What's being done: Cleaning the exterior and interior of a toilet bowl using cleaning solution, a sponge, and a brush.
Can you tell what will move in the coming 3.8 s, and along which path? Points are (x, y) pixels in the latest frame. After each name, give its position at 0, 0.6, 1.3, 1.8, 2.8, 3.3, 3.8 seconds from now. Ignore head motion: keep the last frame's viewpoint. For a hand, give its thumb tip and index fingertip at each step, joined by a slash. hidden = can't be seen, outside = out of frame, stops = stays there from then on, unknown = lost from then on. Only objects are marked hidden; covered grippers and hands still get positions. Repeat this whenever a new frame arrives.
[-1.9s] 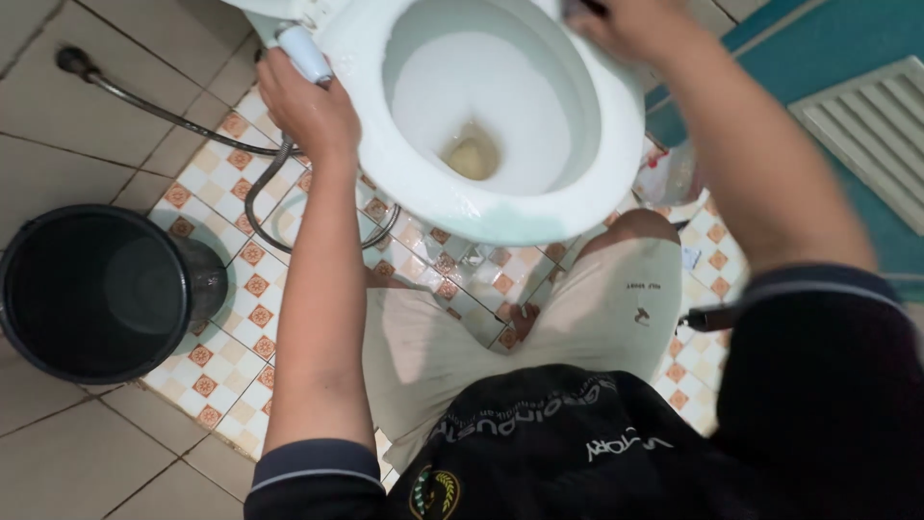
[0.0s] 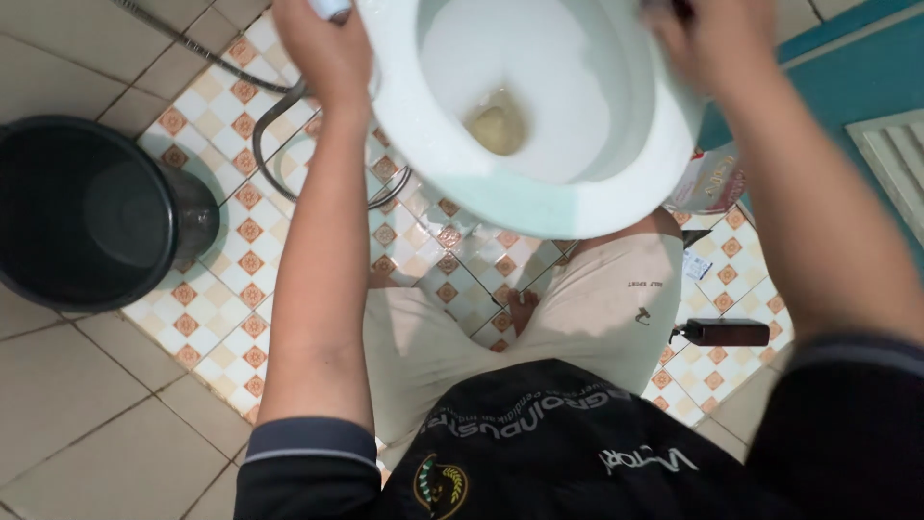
white bidet sprayer with metal hose: (332, 9) (272, 244) (372, 248) (416, 280) stops
black scrubbing sponge: (666, 10) (473, 231) (425, 212) stops
blue toilet cleaner bottle: hidden hidden (401, 128) (357, 91) (452, 94) (620, 60) (637, 31)
blue bottle cap: hidden hidden hidden (348, 86) (449, 40) outside outside
left hand: outside (427, 248)/(427, 230) (461, 274)/(452, 259) (440, 263)/(434, 246) unknown
right hand: (664, 29)/(669, 5) (471, 233)/(475, 211) (396, 99)/(415, 64) (340, 115)/(350, 61) (405, 108)/outside (579, 86)/outside (620, 81)/outside

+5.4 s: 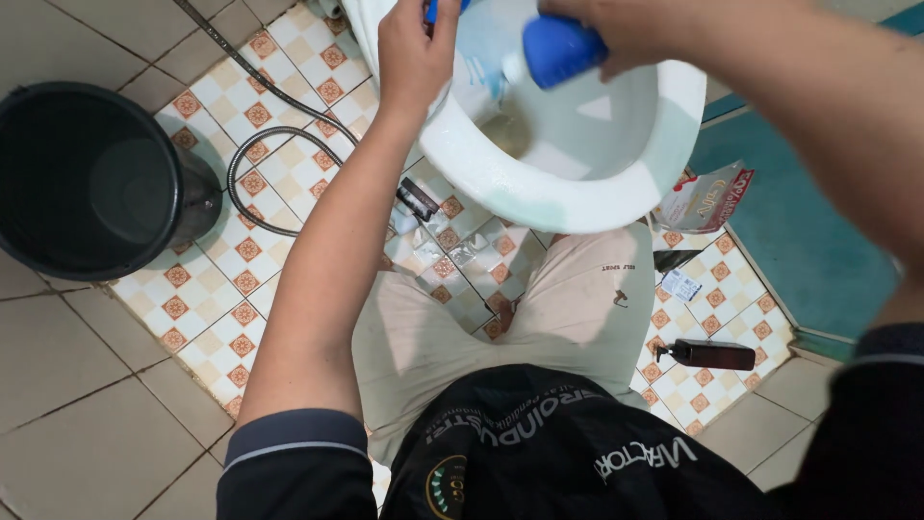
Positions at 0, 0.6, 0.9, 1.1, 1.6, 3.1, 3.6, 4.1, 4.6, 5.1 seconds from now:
blue toilet cleaner bottle: (585, 43) hidden hidden hidden (629, 9) hidden (666, 37) (621, 36) (641, 44) (612, 40)
blue bottle cap: (440, 9) (431, 6) outside outside outside outside outside outside (433, 6) (429, 2)
left hand: outside/(440, 9) outside outside outside outside outside/(431, 5) outside/(423, 7) outside/(427, 8) (438, 1)/(430, 21) outside/(423, 19)
right hand: (601, 70)/(566, 8) (657, 35)/(590, 41) (641, 29)/(593, 29) (634, 28)/(594, 24) (633, 48)/(602, 37) unknown

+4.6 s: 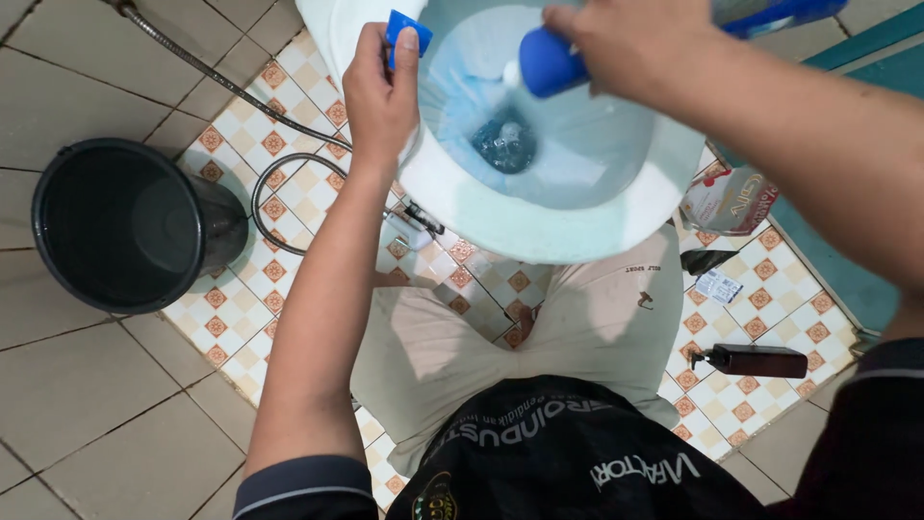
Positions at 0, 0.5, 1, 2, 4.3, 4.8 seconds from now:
blue toilet cleaner bottle: (657, 39) (625, 40) (587, 51) (667, 133) (631, 47) (581, 36)
blue bottle cap: (407, 36) (400, 31) (401, 22) outside outside outside
left hand: (411, 34)/(408, 49) (405, 30)/(400, 48) (401, 22)/(401, 39) (458, 21)/(409, 12) outside unknown
right hand: (598, 84)/(557, 29) (545, 83)/(512, 10) (517, 85)/(495, 37) (626, 98)/outside (585, 73)/outside (544, 44)/outside

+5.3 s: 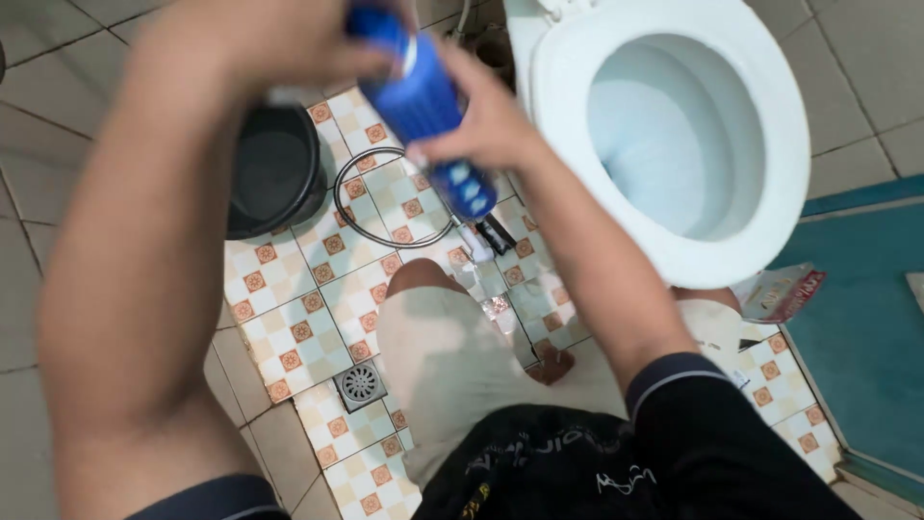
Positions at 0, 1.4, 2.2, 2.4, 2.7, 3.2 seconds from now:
black scrubbing sponge: (495, 234) (495, 234) (529, 248) (534, 262) (494, 237) (594, 119)
blue toilet cleaner bottle: (430, 123) hidden (513, 17) stops
blue bottle cap: (375, 29) hidden (484, 43) (484, 43) hidden hidden
left hand: (381, 68)/(398, 28) (453, 305)/(394, 292) (438, 303)/(383, 281) (415, 288)/(402, 286) (426, 130)/(415, 104) outside

